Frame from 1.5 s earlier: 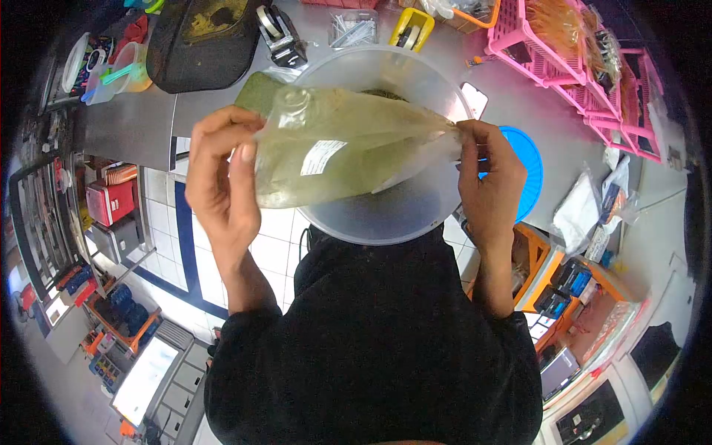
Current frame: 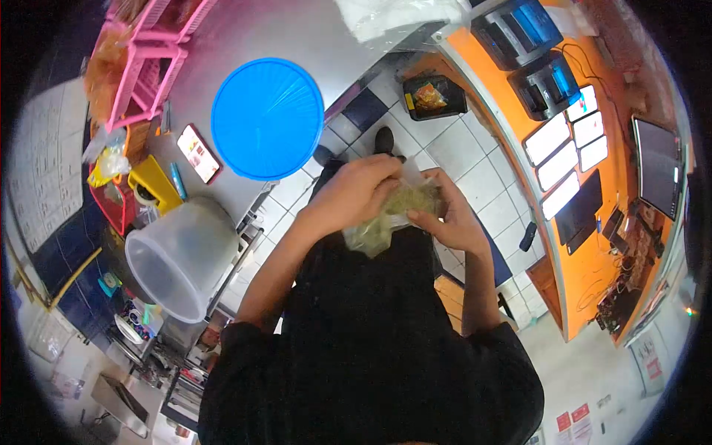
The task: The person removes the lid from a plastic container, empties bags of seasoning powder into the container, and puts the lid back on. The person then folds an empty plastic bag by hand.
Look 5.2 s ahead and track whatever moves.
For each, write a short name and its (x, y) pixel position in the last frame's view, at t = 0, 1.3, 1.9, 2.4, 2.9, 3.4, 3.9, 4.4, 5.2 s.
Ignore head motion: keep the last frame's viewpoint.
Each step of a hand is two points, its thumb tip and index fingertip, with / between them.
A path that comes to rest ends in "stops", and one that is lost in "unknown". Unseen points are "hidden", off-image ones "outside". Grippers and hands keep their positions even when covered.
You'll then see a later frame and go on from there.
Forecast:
clear seasoning powder bag: (156, 299) (156, 299) (156, 299) (154, 280) (159, 303) (165, 329) (124, 351) (134, 319) (147, 355)
left hand: (391, 187)/(395, 175) (295, 222)/(294, 217) (218, 294)/(218, 292) (173, 269)/(171, 274) (169, 264)/(173, 264) (176, 347)/(180, 346) (135, 386)/(134, 382) (191, 340)/(168, 308) (188, 399)/(178, 385)
right hand: (417, 210)/(415, 188) (384, 113)/(385, 111) (211, 171)/(194, 165) (200, 150)/(182, 145) (198, 156)/(185, 144) (244, 145)/(234, 124) (154, 334)/(115, 308) (187, 313)/(163, 306) (178, 379)/(162, 377)

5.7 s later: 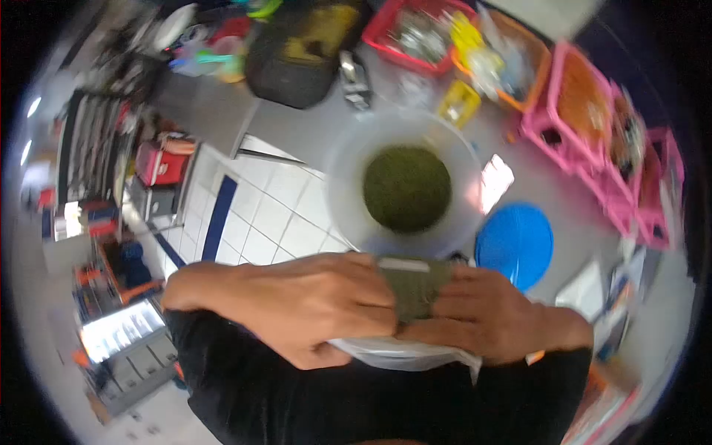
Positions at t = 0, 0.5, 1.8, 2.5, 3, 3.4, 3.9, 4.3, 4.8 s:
clear seasoning powder bag: (414, 300) (404, 328) (417, 219) (420, 192) (382, 200) (406, 214) (410, 194) (409, 177) (407, 180)
left hand: (356, 355)/(370, 335) (335, 346)/(343, 323) (357, 232)/(368, 219) (389, 213)/(401, 162) (360, 222)/(353, 197) (379, 232)/(368, 207) (405, 220)/(380, 191) (399, 226)/(367, 180) (414, 214)/(373, 185)
right hand: (435, 346)/(408, 326) (445, 329)/(409, 309) (411, 253)/(416, 202) (440, 173)/(425, 181) (408, 199)/(410, 144) (419, 198)/(416, 181) (426, 156)/(425, 141) (457, 129)/(456, 119) (446, 137)/(436, 124)

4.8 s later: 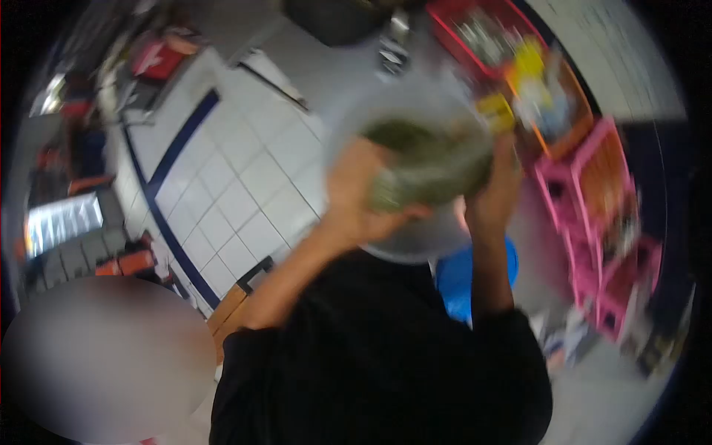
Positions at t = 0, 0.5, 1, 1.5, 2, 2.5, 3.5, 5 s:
clear seasoning powder bag: (432, 169) (386, 126) (386, 173) (409, 217) (386, 203) (413, 214) (374, 229) (408, 179)
left hand: (429, 210)/(395, 157) (354, 112)/(353, 100) (372, 110)/(354, 112) (389, 167)/(373, 147) (384, 253)/(398, 226) (378, 232)/(383, 214) (366, 224)/(366, 209) (380, 197)/(370, 187)
right hand: (491, 146)/(483, 127) (458, 185)/(493, 152) (436, 204)/(434, 193) (423, 205)/(434, 184) (427, 191)/(434, 184) (446, 176)/(444, 170) (399, 198)/(386, 173) (412, 211)/(428, 198)

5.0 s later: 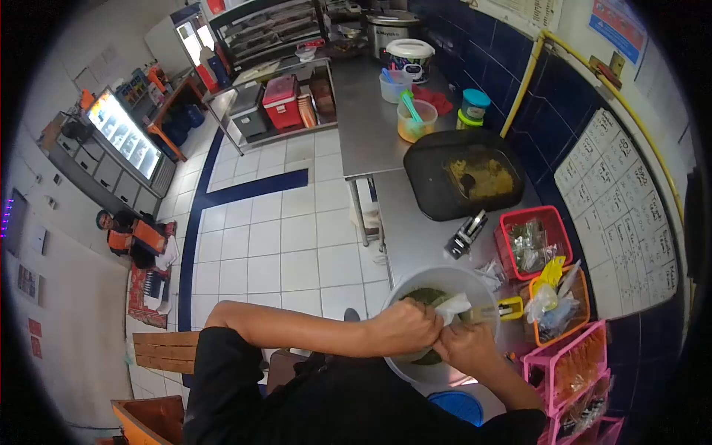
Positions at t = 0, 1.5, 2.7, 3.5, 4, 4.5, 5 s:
clear seasoning powder bag: (443, 326) (459, 328) (460, 329) (453, 337) (448, 344) (461, 331) (461, 334)
left hand: (424, 329)/(422, 321) (437, 339)/(446, 328) (439, 331)/(441, 295) (442, 326)/(441, 308) (433, 331)/(427, 314) (433, 330)/(437, 308) (436, 338)/(444, 320)
right hand: (434, 346)/(448, 342) (484, 294)/(460, 290) (496, 339)/(501, 311) (500, 333)/(503, 315) (503, 333)/(498, 323) (502, 330)/(513, 317) (487, 339)/(501, 320)

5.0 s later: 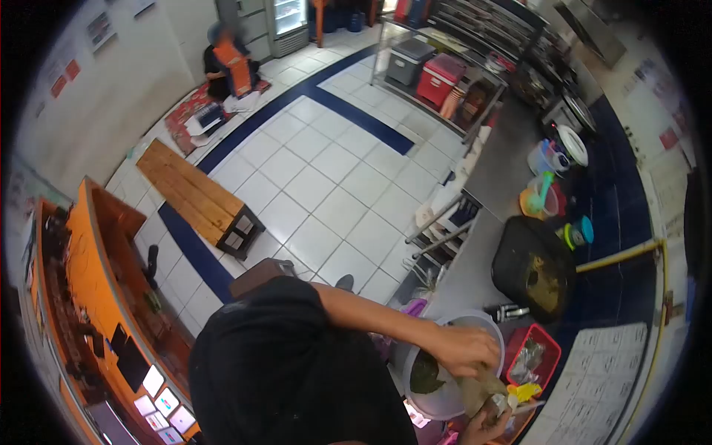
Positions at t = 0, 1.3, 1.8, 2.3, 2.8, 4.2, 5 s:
clear seasoning powder bag: (478, 386) (480, 357) (489, 348) (473, 371) (468, 374) (341, 23) (315, 6)
left hand: (470, 377)/(485, 368) (490, 336)/(489, 335) (479, 313)/(484, 302) (472, 325)/(476, 327) (452, 339)/(466, 349) (332, 24)/(329, 24) (318, 5)/(319, 9)
right hand: (485, 402)/(502, 396) (471, 390)/(497, 386) (490, 398)/(496, 396) (484, 403)/(485, 399) (488, 422)/(486, 418) (351, 22)/(347, 19) (318, 3)/(318, 4)

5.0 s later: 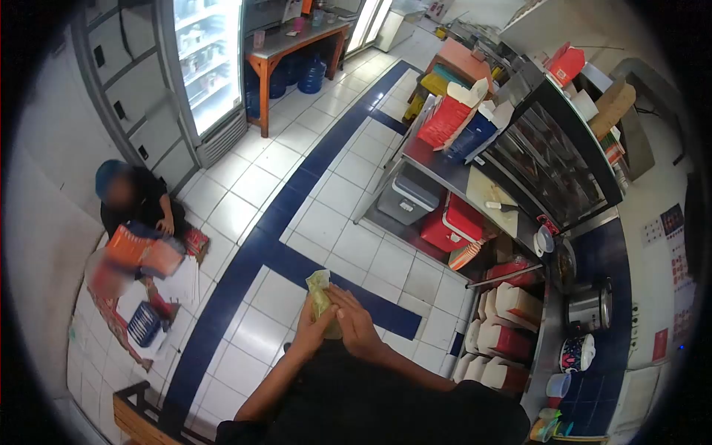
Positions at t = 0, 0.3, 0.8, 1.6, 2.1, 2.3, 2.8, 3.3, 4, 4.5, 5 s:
clear seasoning powder bag: (322, 300) (321, 214) (315, 136) (326, 84) (322, 76) (323, 71) (319, 75) (314, 74) (309, 72) stops
left hand: (334, 307)/(327, 288) (327, 221)/(323, 212) (324, 135)/(326, 142) (300, 77)/(306, 81) (306, 71)/(311, 75) (301, 65)/(311, 71) (299, 62)/(311, 68) (298, 61)/(308, 67) (292, 58)/(302, 64) stops
right hand: (339, 311)/(329, 293) (318, 235)/(330, 198) (312, 147)/(316, 131) (321, 83)/(320, 87) (325, 68)/(315, 81) (328, 56)/(309, 75) (323, 64)/(310, 80) (317, 63)/(306, 77) (311, 61)/(300, 75) (310, 64)/(300, 77) (305, 61)/(293, 72)

